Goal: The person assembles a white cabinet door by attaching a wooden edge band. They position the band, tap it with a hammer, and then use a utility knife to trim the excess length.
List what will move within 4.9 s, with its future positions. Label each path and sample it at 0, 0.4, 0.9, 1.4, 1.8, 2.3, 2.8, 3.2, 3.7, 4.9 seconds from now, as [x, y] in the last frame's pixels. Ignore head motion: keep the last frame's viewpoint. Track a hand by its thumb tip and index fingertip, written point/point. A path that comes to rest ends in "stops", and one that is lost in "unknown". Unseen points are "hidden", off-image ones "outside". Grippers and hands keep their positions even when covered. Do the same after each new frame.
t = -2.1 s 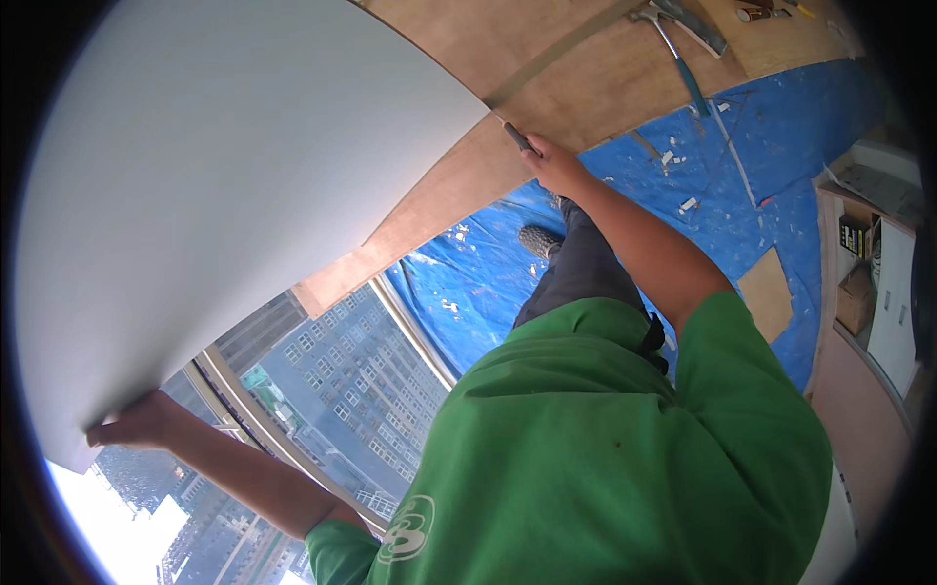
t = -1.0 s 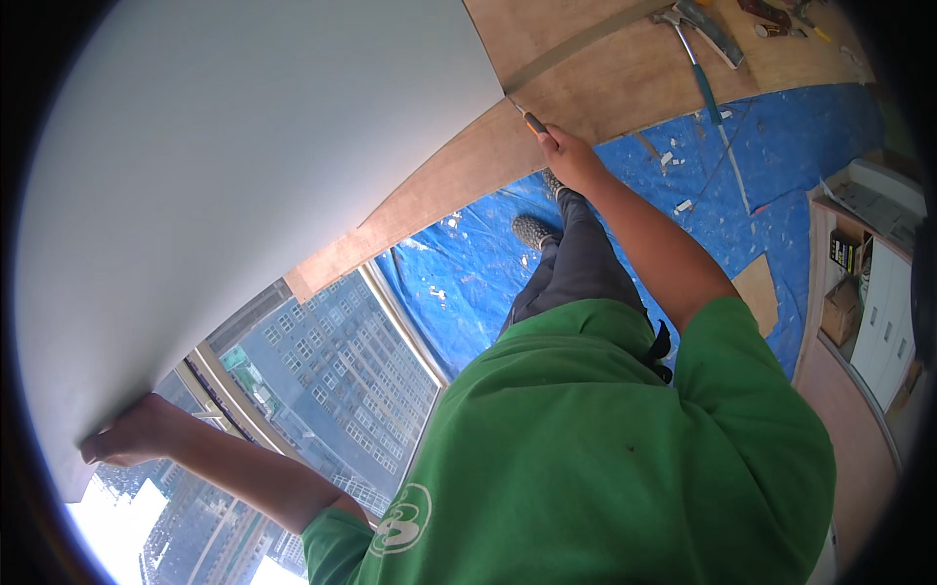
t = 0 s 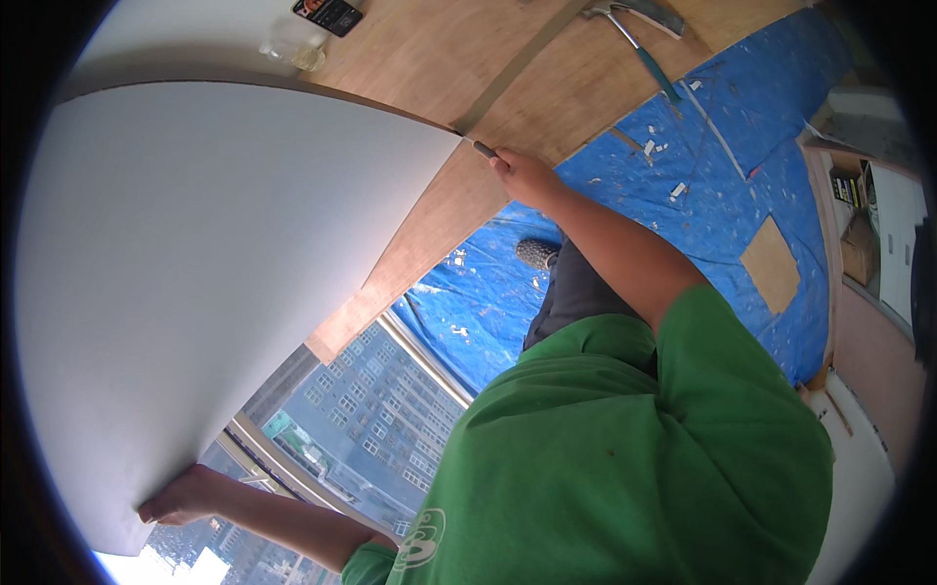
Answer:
white cabinet door panel: [205, 263] [190, 264] [155, 272] [159, 285] [169, 285] [165, 291] [174, 294] [172, 286] [185, 279] [175, 283]
orange and black utility knife: [489, 152] [495, 157] [525, 175] [492, 156] [494, 158] [514, 160] [498, 158] [512, 162] [491, 150] [503, 163]
left hand: [136, 511]/[140, 488] [135, 509]/[145, 487] [142, 497]/[147, 474] [148, 511]/[152, 483] [151, 510]/[154, 484] [158, 518]/[155, 484] [157, 525]/[154, 486] [160, 524]/[153, 482] [157, 528]/[151, 488] [152, 520]/[152, 483]
right hand: [495, 162]/[495, 159] [503, 167]/[505, 166] [526, 181]/[527, 180] [496, 165]/[496, 162] [500, 167]/[501, 164] [520, 172]/[521, 175] [503, 168]/[506, 169] [519, 172]/[519, 174] [497, 160]/[501, 164] [511, 173]/[518, 175]

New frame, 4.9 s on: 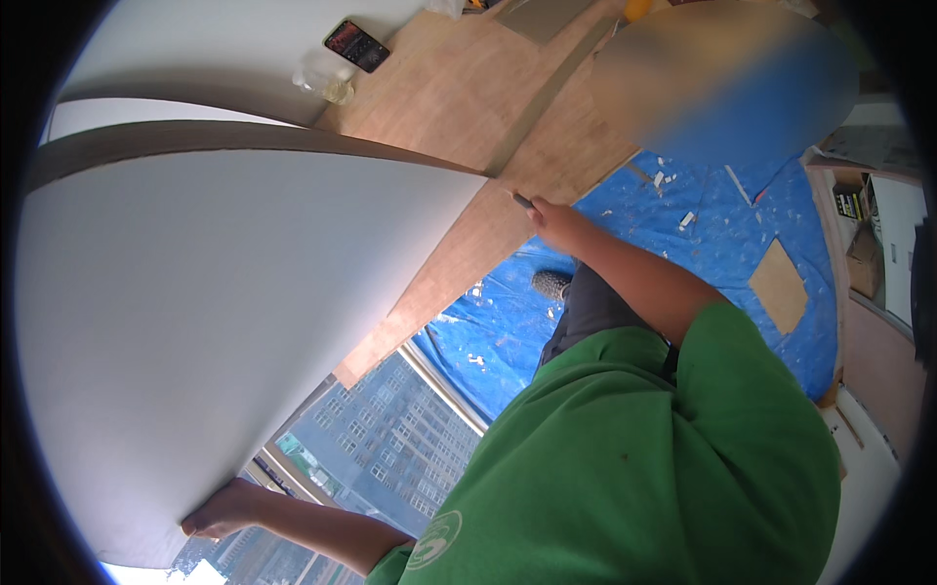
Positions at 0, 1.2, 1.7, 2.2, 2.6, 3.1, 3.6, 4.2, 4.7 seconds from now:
white cabinet door panel: [212, 304] [279, 332] [264, 279] [244, 253] [244, 251] [247, 293] [273, 348] [290, 363] [298, 352]
orange and black utility knife: [526, 203] [494, 105] stops
brown edge band offcut: [545, 95] [565, 76] [577, 68] [753, 3] hidden hidden hidden hidden hidden
left hand: [180, 528]/[177, 493] [195, 505]/[186, 475] [183, 491]/[183, 457] [165, 486]/[172, 443] [149, 458]/[153, 419] [157, 482]/[156, 458] [158, 485]/[167, 466] [165, 488]/[176, 475] [158, 470]/[169, 459]
right hand: [531, 212]/[537, 213] [508, 187]/[500, 169] [490, 153]/[475, 141] unknown

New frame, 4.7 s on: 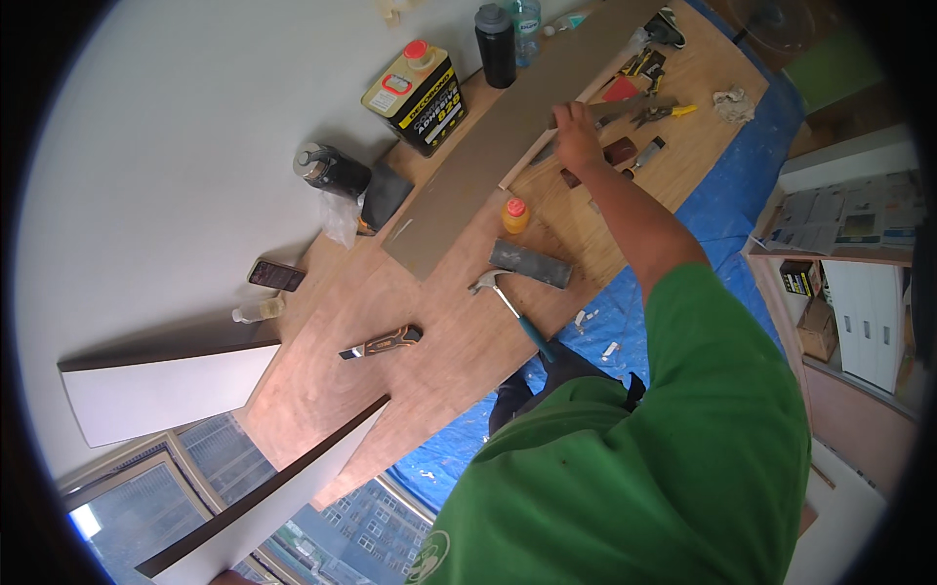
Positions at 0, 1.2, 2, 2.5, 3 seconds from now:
white cabinet door panel: [278, 500] [274, 506] [239, 476] [235, 562] [230, 581]
long wood-grain edge band strip: [559, 127] hidden outside hidden hidden
left hand: [198, 575]/[201, 565] outside/[197, 570] outside/[210, 569] outside outside
right hand: [562, 135]/[554, 112] [516, 139]/[495, 126] unknown

